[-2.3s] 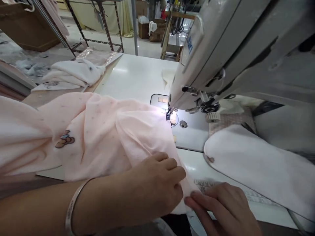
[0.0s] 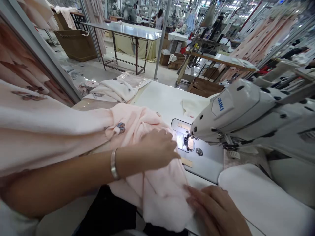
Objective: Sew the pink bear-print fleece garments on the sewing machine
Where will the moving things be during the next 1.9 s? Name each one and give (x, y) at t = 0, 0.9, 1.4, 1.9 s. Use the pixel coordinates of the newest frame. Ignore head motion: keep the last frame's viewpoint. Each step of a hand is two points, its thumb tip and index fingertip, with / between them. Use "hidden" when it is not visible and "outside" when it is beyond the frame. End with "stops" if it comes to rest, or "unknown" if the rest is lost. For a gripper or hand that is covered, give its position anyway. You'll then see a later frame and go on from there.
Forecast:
pink bear-print fleece garment piece: (128, 134) (129, 132) (133, 137) (133, 127)
left hand: (178, 158)/(169, 150) (189, 166)/(184, 149) (192, 173)/(189, 150) (180, 155)/(184, 140)
right hand: (197, 204)/(189, 191) (199, 224)/(194, 210) unknown

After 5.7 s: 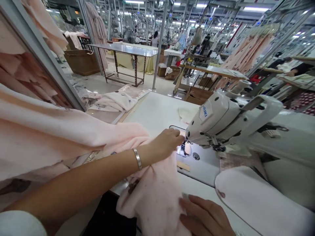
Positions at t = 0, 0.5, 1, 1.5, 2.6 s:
pink bear-print fleece garment piece: (128, 144) (135, 147) (138, 139) (133, 142) (134, 120)
left hand: (175, 146)/(177, 147) (185, 168)/(184, 156) (187, 158)/(178, 156) (180, 205)/(181, 194) (181, 145)/(180, 138)

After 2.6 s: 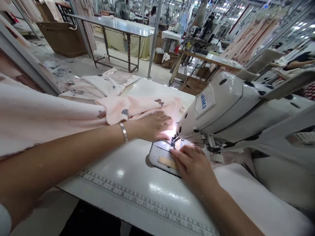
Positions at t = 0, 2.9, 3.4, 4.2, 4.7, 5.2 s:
pink bear-print fleece garment piece: (116, 110) (72, 157) (80, 171) (102, 140) (101, 147) (110, 139)
left hand: (171, 140)/(171, 131) outside outside (161, 138)/(163, 141) (162, 181)/(167, 161) (170, 169)/(172, 157)

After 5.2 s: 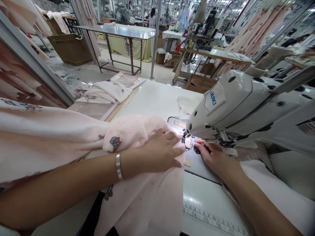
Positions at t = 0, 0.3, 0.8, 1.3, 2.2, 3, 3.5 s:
pink bear-print fleece garment piece: (123, 138) (129, 134) (131, 125) (137, 114) (137, 117) stops
left hand: (182, 165)/(183, 154) (182, 152)/(179, 154) (175, 139)/(177, 139) (177, 122)/(182, 119) (169, 158)/(166, 161) (179, 149)/(180, 144) (180, 145)/(181, 139)
right hand: (197, 144)/(197, 143) (197, 143)/(199, 145) (191, 151)/(196, 153) (201, 143)/(203, 143) (182, 167)/(178, 164) (194, 158)/(191, 155) (187, 153)/(183, 153)

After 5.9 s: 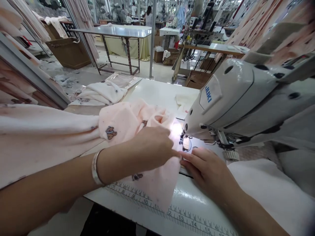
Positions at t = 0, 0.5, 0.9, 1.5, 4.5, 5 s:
pink bear-print fleece garment piece: (121, 128) (63, 105) (74, 114) stops
pink bear-print fleece garment piece: hidden hidden hidden (106, 183) (132, 204) (136, 177)
pale pink rounded pocket piece: (273, 193) (273, 193) (273, 193) (273, 193) (273, 193) outside
left hand: (177, 157)/(165, 153) (93, 148)/(90, 140) unknown
right hand: (184, 161)/(180, 155) (179, 160)/(177, 156) outside/(161, 185) (225, 235)/(208, 196) unknown

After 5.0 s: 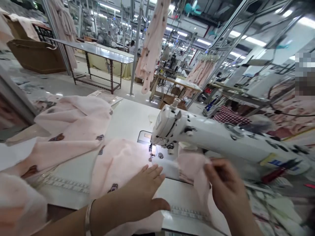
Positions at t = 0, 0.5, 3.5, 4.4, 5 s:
pink bear-print fleece garment piece: (116, 177) (104, 212) (109, 198) (111, 186) (107, 182)
pale pink rounded pocket piece: (209, 187) (153, 182) (135, 196) (137, 181) (133, 162)
left hand: (174, 209)/(168, 176) (137, 179)/(136, 173) (151, 175)/(152, 156) (151, 207)/(151, 179) (143, 163)/(149, 151)
right hand: (206, 165)/(206, 163) (183, 201)/(179, 189) unknown

